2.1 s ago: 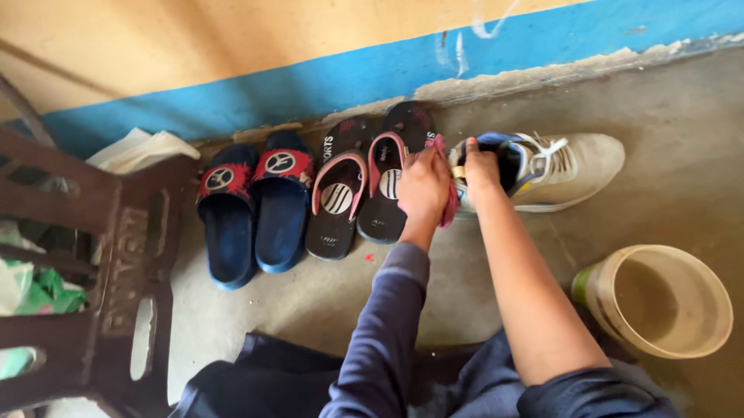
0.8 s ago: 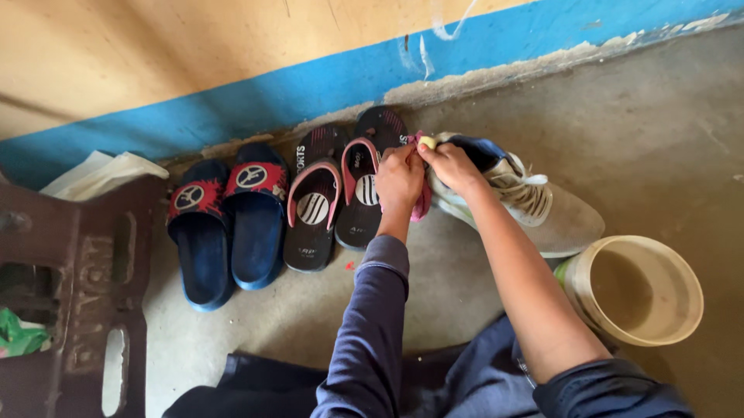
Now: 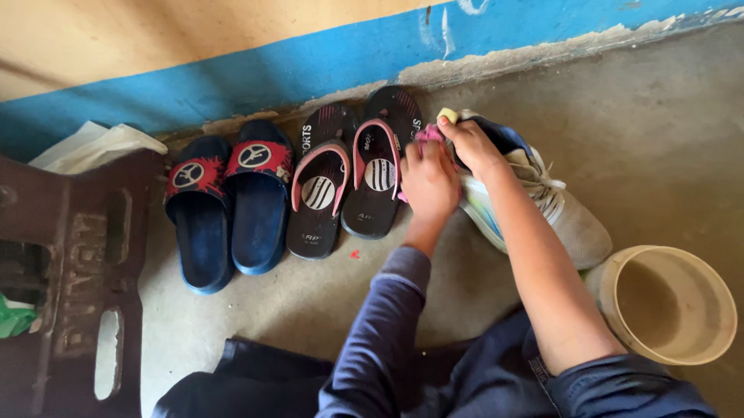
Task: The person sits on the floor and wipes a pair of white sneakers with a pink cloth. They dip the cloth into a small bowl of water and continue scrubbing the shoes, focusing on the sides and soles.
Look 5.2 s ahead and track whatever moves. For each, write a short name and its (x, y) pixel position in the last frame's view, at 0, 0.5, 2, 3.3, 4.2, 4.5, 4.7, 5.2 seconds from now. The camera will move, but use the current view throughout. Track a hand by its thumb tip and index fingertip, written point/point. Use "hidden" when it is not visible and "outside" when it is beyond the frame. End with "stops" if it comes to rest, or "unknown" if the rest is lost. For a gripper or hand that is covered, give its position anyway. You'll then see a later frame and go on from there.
white sneaker with blue lining: (532, 195) (521, 194) (484, 176) (502, 168) (491, 164) (484, 163) (482, 163) (494, 164)
pink cloth: (427, 145) (434, 166) (389, 207) (448, 128) (457, 215) (452, 264) (449, 264) (441, 159)
left hand: (440, 149)/(436, 148) (452, 179)/(449, 173) (382, 197)/(364, 182) (453, 86)/(449, 75) (470, 191)/(464, 190) (474, 249)/(465, 241) (462, 244)/(453, 232) (443, 104)/(438, 92)
right hand: (442, 119)/(440, 142) (438, 119)/(437, 139) (489, 266)/(492, 237) (487, 174)/(482, 163) (484, 173)/(482, 162) (480, 173)/(476, 164) (477, 173)/(474, 164) (483, 174)/(480, 165)

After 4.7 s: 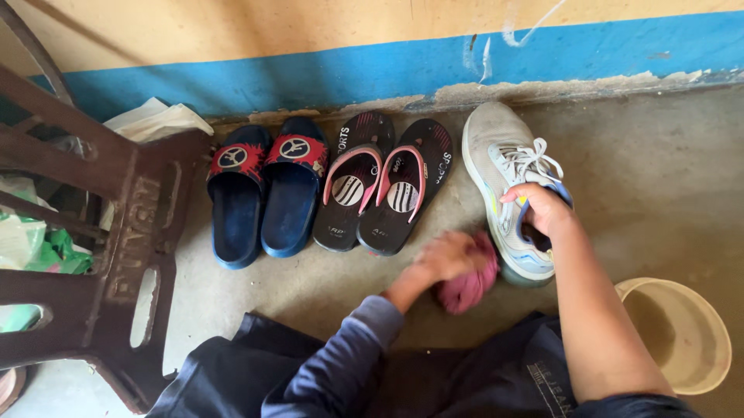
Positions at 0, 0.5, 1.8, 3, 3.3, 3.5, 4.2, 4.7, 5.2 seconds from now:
white sneaker with blue lining: (511, 188) (523, 191) (523, 184) (522, 179) (520, 178) (520, 178) (529, 183) (525, 189) (532, 184)
pink cloth: (470, 279) (472, 180) (480, 191) (474, 270) (487, 260) (488, 235) (485, 194) (480, 195) (476, 194)
left hand: (485, 261)/(476, 249) (481, 129)/(478, 118) (478, 148)/(480, 139) (484, 246)/(486, 233) (491, 224)/(490, 217) (483, 192)/(483, 185) (479, 150)/(468, 140) (496, 222)/(483, 182) (491, 204)/(489, 181)
right hand: (506, 198)/(504, 189) (511, 199)/(509, 191) (511, 193)/(508, 186) (511, 185)/(507, 178) (509, 189)/(506, 182) (509, 192)/(505, 185) (516, 195)/(513, 191) (507, 183)/(511, 182) (494, 188)/(522, 183)

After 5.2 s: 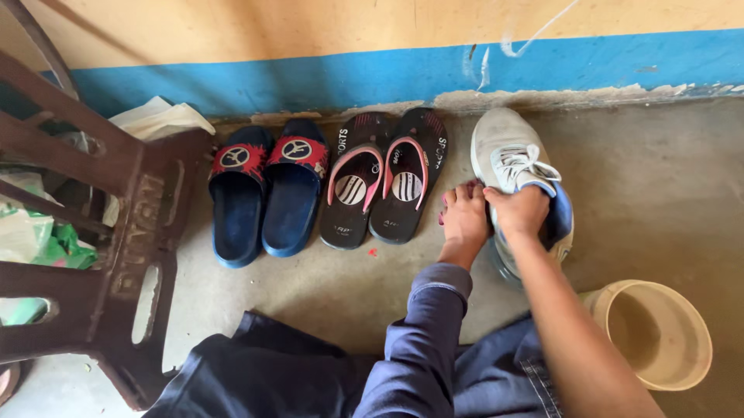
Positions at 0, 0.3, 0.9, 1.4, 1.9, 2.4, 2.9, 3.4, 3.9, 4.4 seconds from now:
white sneaker with blue lining: (520, 186) (516, 191) (518, 202) (526, 207) (531, 208) (527, 203) (529, 192) (519, 180) (537, 184) (523, 180)
pink cloth: (467, 195) (478, 211) (466, 189) (471, 159) (476, 158) (496, 226) (491, 280) (464, 199) (485, 210) (489, 284)
left hand: (481, 205)/(479, 183) (480, 215)/(471, 185) (464, 183)/(448, 162) (470, 151)/(454, 131) (478, 140)/(465, 125) (500, 217)/(489, 195) (493, 276)/(492, 253) (467, 198)/(448, 180) (498, 203)/(496, 190) (496, 282)/(489, 254)
right hand: (484, 189)/(510, 185) (509, 200)/(513, 192) (527, 217)/(537, 211) (531, 222)/(540, 216) (528, 218)/(539, 218) (523, 215)/(531, 215) (520, 205)/(522, 190) (497, 226)/(532, 196) (498, 221)/(511, 218) (494, 214)/(509, 216)

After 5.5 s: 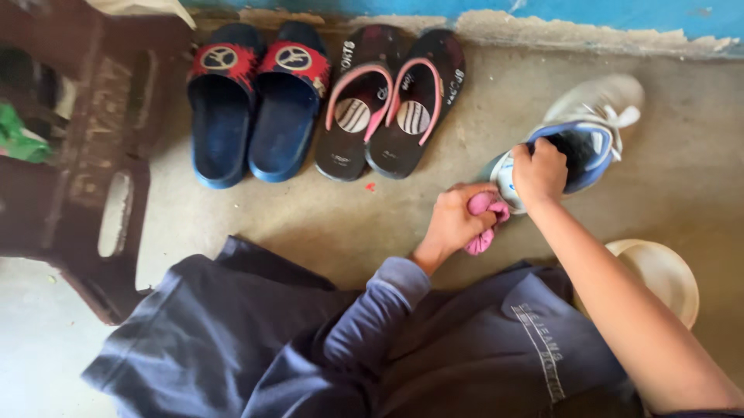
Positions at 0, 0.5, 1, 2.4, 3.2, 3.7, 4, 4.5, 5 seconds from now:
white sneaker with blue lining: (570, 139) (558, 157) (574, 186) (538, 155) (531, 148) (531, 154) (533, 154) (547, 153) (533, 152)
pink cloth: (485, 218) (471, 157) (470, 166) (482, 122) (482, 202) (460, 222) (467, 166) (457, 196) (471, 237)
left hand: (493, 214)/(493, 188) (482, 141)/(479, 122) (482, 167)/(474, 145) (485, 105)/(477, 83) (487, 202)/(486, 170) (461, 211)/(456, 191) (478, 150)/(468, 130) (467, 178)/(466, 168) (479, 242)/(484, 229)
right hand: (518, 143)/(528, 154) (488, 162)/(514, 178) (497, 133)/(503, 158) (493, 108)/(510, 110) (504, 84)/(514, 99) (519, 80)/(540, 93) (515, 139)/(540, 115) (521, 132)/(544, 123) (520, 123)/(544, 123)

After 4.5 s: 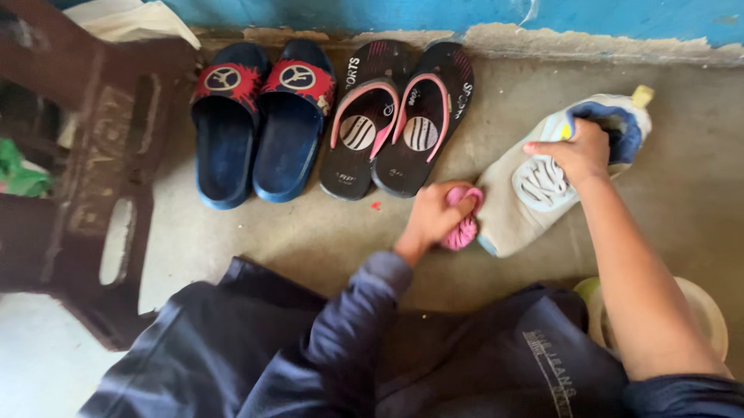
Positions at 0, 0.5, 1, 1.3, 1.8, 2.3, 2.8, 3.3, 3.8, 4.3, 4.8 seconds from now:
white sneaker with blue lining: (556, 172) (541, 170) (547, 172) (547, 170) (548, 176) (552, 180) (548, 176) (599, 171) (617, 161) (596, 176) (596, 176)
pink cloth: (463, 217) (477, 262) (439, 191) (443, 184) (616, 284) (487, 235) (492, 229) (492, 236) (492, 235) (483, 251) (387, 266)
left hand: (473, 200)/(472, 188) (485, 267)/(490, 254) (442, 174)/(433, 151) (462, 194)/(440, 174) (586, 278)/(584, 265) (478, 239)/(465, 201) (486, 244)/(480, 207) (486, 248)/(482, 210) (485, 246)/(480, 210) (459, 241)/(459, 222) (380, 287)/(372, 227)
right hand: (528, 149)/(552, 140) (527, 140)/(552, 140) (536, 136)/(562, 138) (545, 142)/(573, 150) (567, 145)/(590, 158) (570, 146)/(588, 159) (582, 152)/(584, 155) (667, 161)/(655, 152) (609, 159)/(630, 152) (544, 145)/(594, 117) (383, 260)/(377, 226)

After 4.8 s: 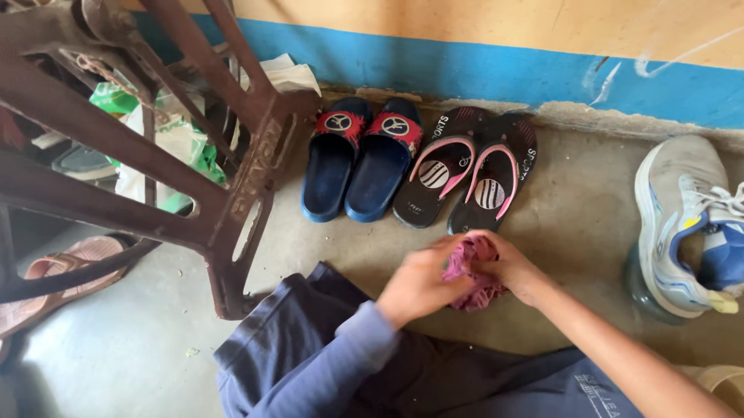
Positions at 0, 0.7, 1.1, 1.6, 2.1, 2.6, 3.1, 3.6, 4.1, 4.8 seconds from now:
white sneaker with blue lining: hidden outside outside outside (332, 351) (546, 246) (594, 189) (625, 220) (625, 220) (661, 206)
pink cloth: (473, 272) (428, 251) (393, 241) (430, 248) (516, 214) outside (741, 177) (724, 167) outside outside
left hand: (473, 280)/(473, 230) (116, 407)/(100, 381) (116, 404)/(101, 389) (106, 416)/(91, 415) (225, 414)/(198, 407) (531, 263)/(513, 253) (610, 222)/(604, 212) (710, 164)/(691, 157) outside outside
right hand: (465, 270)/(459, 244) (421, 260)/(427, 220) (390, 248)/(398, 207) (438, 249)/(448, 214) (521, 211)/(542, 175) (743, 182)/outside (716, 174)/outside (708, 187)/outside (656, 219)/(661, 216) (567, 260)/(600, 234)

